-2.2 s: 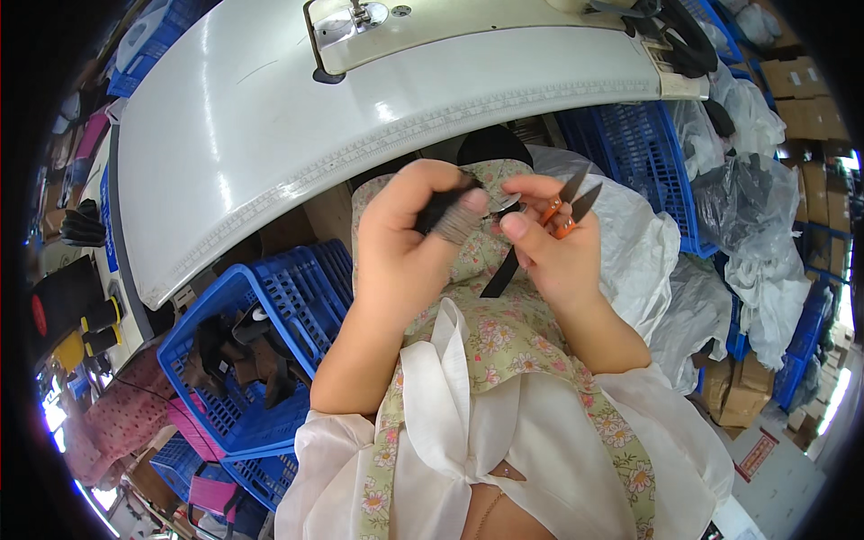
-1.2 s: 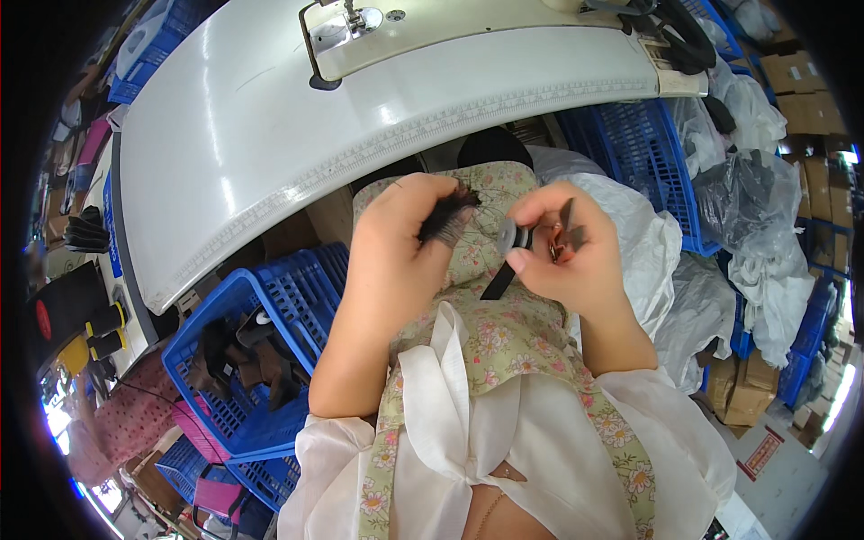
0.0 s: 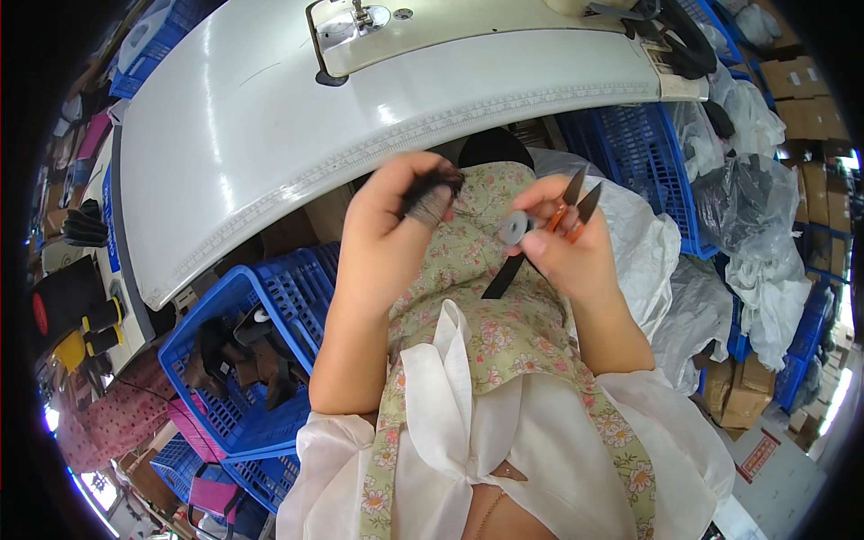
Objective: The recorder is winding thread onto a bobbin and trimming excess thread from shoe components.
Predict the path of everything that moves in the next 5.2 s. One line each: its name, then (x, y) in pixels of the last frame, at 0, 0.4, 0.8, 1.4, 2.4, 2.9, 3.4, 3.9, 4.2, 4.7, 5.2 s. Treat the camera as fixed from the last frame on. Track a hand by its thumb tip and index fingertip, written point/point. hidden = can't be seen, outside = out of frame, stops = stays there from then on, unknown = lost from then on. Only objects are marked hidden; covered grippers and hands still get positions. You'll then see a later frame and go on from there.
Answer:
orange-handled thread snips: (571, 209) (582, 183) (591, 200) (561, 255) (576, 249) (563, 263) (572, 247) (558, 249) (551, 250) (579, 237) (561, 218)
metal bobbin with black thread: (516, 228) (533, 195) (529, 204) (510, 243) (524, 243) (509, 259) (517, 239) (507, 246) (505, 249) (522, 244) (511, 229)
tangled wad of black thread: (431, 190) (471, 235) (441, 234) (427, 231) (443, 279) (430, 211) (424, 220) (460, 268) (451, 242) (433, 224) (418, 256)
left hand: (442, 193)/(447, 173) (466, 258)/(486, 220) (479, 234)/(473, 218) (411, 197)/(428, 225) (474, 291)/(464, 276) (432, 194)/(437, 208) (459, 206)/(455, 206) (435, 282)/(470, 249) (440, 257)/(461, 218) (460, 226)/(457, 222) (454, 277)/(446, 255)
right hand: (516, 241)/(519, 204) (556, 187)/(527, 176) (537, 210)/(535, 181) (505, 260)/(518, 219) (517, 271)/(529, 213) (510, 284)/(518, 219) (514, 265)/(536, 206) (505, 266)/(524, 215) (503, 270)/(518, 213) (525, 263)/(527, 204) (511, 242)/(514, 211)

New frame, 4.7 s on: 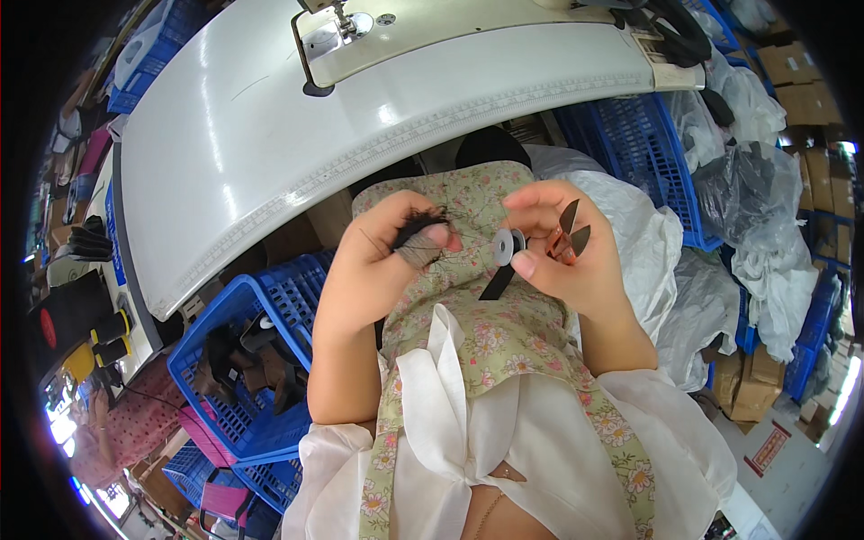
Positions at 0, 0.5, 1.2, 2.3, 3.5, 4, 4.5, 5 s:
orange-handled thread snips: (567, 236) (549, 218) (556, 230) (552, 206) (567, 190) (584, 220) (578, 227) (455, 43)
metal bobbin with black thread: (509, 246) (497, 231) (508, 249) (504, 219) (527, 217) (534, 219) (527, 210) (478, 108)
tangled wad of black thread: (419, 229) (401, 264) (429, 242) (410, 221) (395, 226) (376, 251) (398, 278) (437, 205)
left hand: (446, 230)/(443, 227) (436, 283)/(429, 261) (452, 248)/(441, 227) (432, 215)/(434, 209) (418, 207)/(401, 213) (402, 243)/(374, 238) (405, 280)/(401, 267) (445, 161)/(449, 176)
right hand: (513, 265)/(513, 206) (498, 244)/(501, 212) (507, 271)/(504, 230) (513, 220)/(509, 204) (545, 205)/(521, 197) (533, 242)/(542, 202) (521, 233)/(530, 192) (446, 59)/(468, 54)

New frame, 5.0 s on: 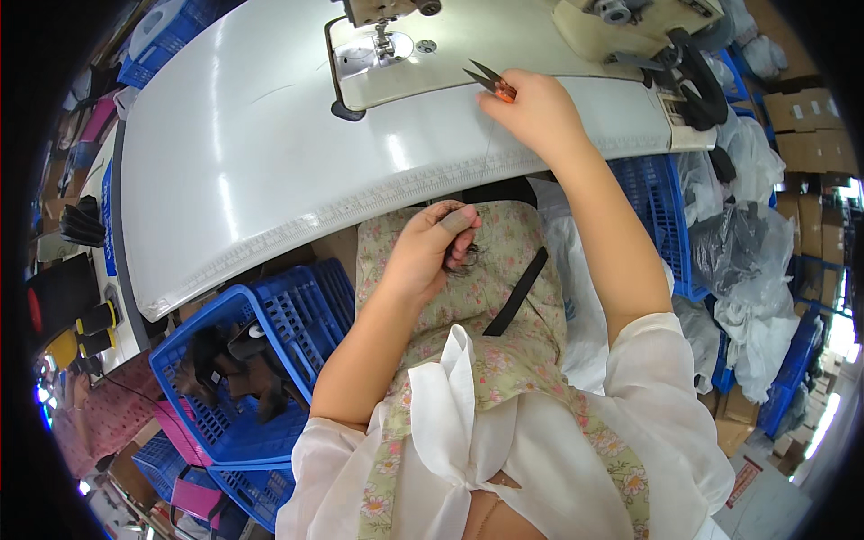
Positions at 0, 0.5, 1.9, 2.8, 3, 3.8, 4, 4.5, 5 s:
orange-handled thread snips: (495, 85) (544, 159) (538, 204) (550, 252) (561, 253) (511, 84) (490, 84) (583, 132) (589, 211)
metal bobbin with black thread: (518, 168) (486, 97) (486, 97) hidden hidden hidden hidden (516, 156) (510, 209)
left hand: (472, 209)/(473, 223) (472, 195)/(477, 210) (231, 215)/(244, 200) (210, 205)/(216, 208) (228, 259)/(229, 256) (346, 317)/(345, 296) (380, 296)/(385, 274) (511, 193)/(498, 122) (505, 231)/(510, 169)
right hand: (484, 101)/(505, 98) (537, 169)/(531, 137) (539, 214)/(529, 181) (554, 263)/(542, 228) (562, 263)/(553, 230) (494, 98)/(515, 89) (478, 102)/(499, 96) (544, 158)/(518, 130) (529, 243)/(533, 192)

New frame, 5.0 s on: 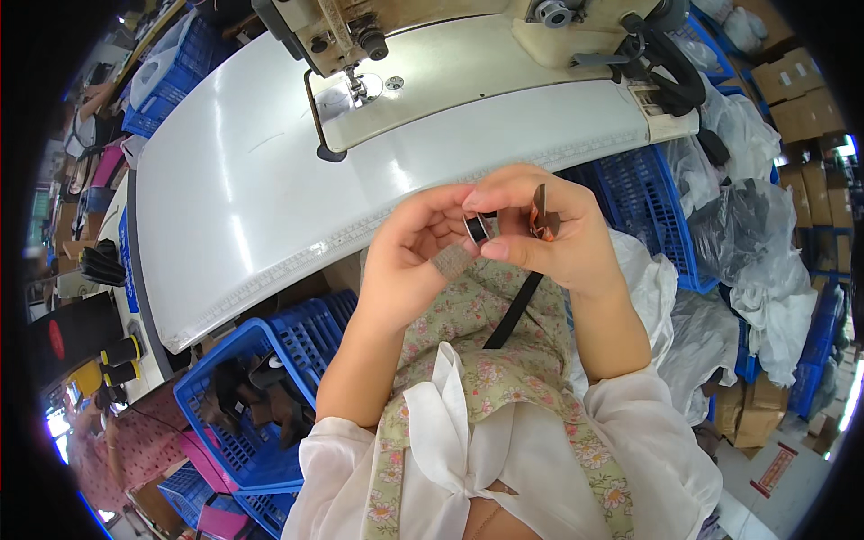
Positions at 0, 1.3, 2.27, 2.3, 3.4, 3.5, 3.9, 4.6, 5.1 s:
orange-handled thread snips: (541, 217) (443, 272) (296, 454) (296, 465) (246, 501) (217, 466) (310, 496) (282, 498) (344, 487)
metal bobbin with black thread: (479, 227) (439, 292) hidden hidden hidden hidden hidden hidden hidden
left hand: (472, 248)/(469, 190) (438, 316)/(428, 312) (301, 503)/(306, 498) (295, 513)/(300, 508) (318, 486)/(320, 476) (321, 513)/(328, 506) outside/(259, 535) (291, 489)/(295, 478) outside
right hand: (489, 256)/(483, 209) (438, 302)/(423, 289) (317, 467)/(307, 465) (312, 477)/(302, 477) (270, 512)/(278, 514) (234, 476)/(243, 481) (333, 508)/(339, 510) (308, 509)/(316, 511) (362, 495)/(367, 500)

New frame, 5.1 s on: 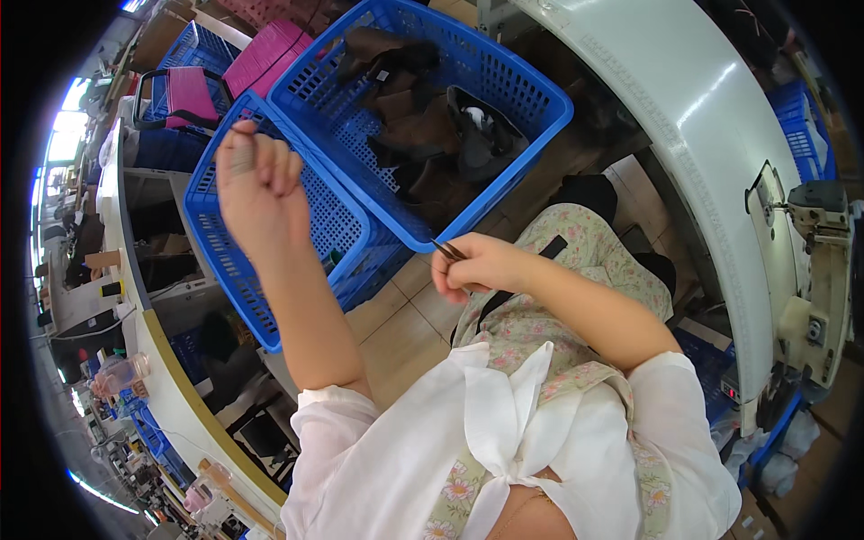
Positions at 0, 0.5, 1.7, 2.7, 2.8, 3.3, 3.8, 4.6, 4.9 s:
orange-handled thread snips: (452, 254) (423, 208) (434, 211) (471, 174) (508, 104) (458, 200) (448, 265) (462, 260) (529, 77)
long strand of black thread: hidden (345, 182) hidden hidden hidden hidden (288, 159) hidden hidden
left hand: (233, 136)/(255, 121) (285, 159)/(313, 150) (329, 207)/(345, 211) (458, 209)/(466, 208) (463, 235)/(473, 234) (432, 184)/(436, 186) (242, 140)/(269, 129) (325, 151)/(339, 163) (396, 226)/(417, 233)
right hand: (453, 283)/(443, 291) (438, 249)/(405, 249) (442, 241)/(409, 244) (471, 215)/(466, 236) (493, 140)/(474, 158) (468, 239)/(466, 258) (456, 290)/(434, 301) (457, 280)/(451, 292) (514, 94)/(495, 105)

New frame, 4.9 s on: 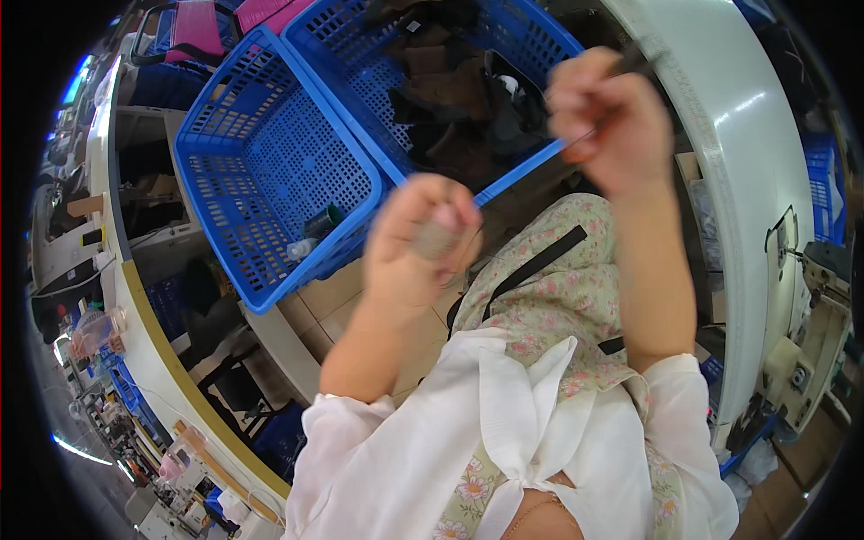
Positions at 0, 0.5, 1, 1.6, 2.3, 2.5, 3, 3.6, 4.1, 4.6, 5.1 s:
orange-handled thread snips: (626, 70) (615, 101) (533, 250) (483, 261) (484, 273) (541, 200) (490, 265) (488, 268) (522, 176) (613, 214) (510, 290)
long strand of black thread: hidden (506, 253) (442, 199) (353, 132) (376, 157) (496, 253) (410, 240) (420, 245) (479, 264) (484, 284) hidden
left hand: (443, 210)/(462, 219) (516, 243)/(519, 250) (437, 148)/(443, 157) (279, 130)/(299, 120) (341, 120)/(357, 123) (510, 244)/(517, 247) (349, 168)/(368, 169) (356, 207)/(379, 209) (475, 274)/(474, 284) (486, 279)/(489, 283) (431, 189)/(439, 193)
right hand: (603, 82)/(580, 88) (573, 136)/(552, 155) (516, 280)/(509, 295) (476, 294)/(471, 307) (484, 295)/(472, 307) (530, 225)/(516, 238) (491, 280)/(489, 291) (486, 288)/(473, 296) (507, 198)/(477, 188) (558, 227)/(546, 238) (497, 306)/(492, 323)

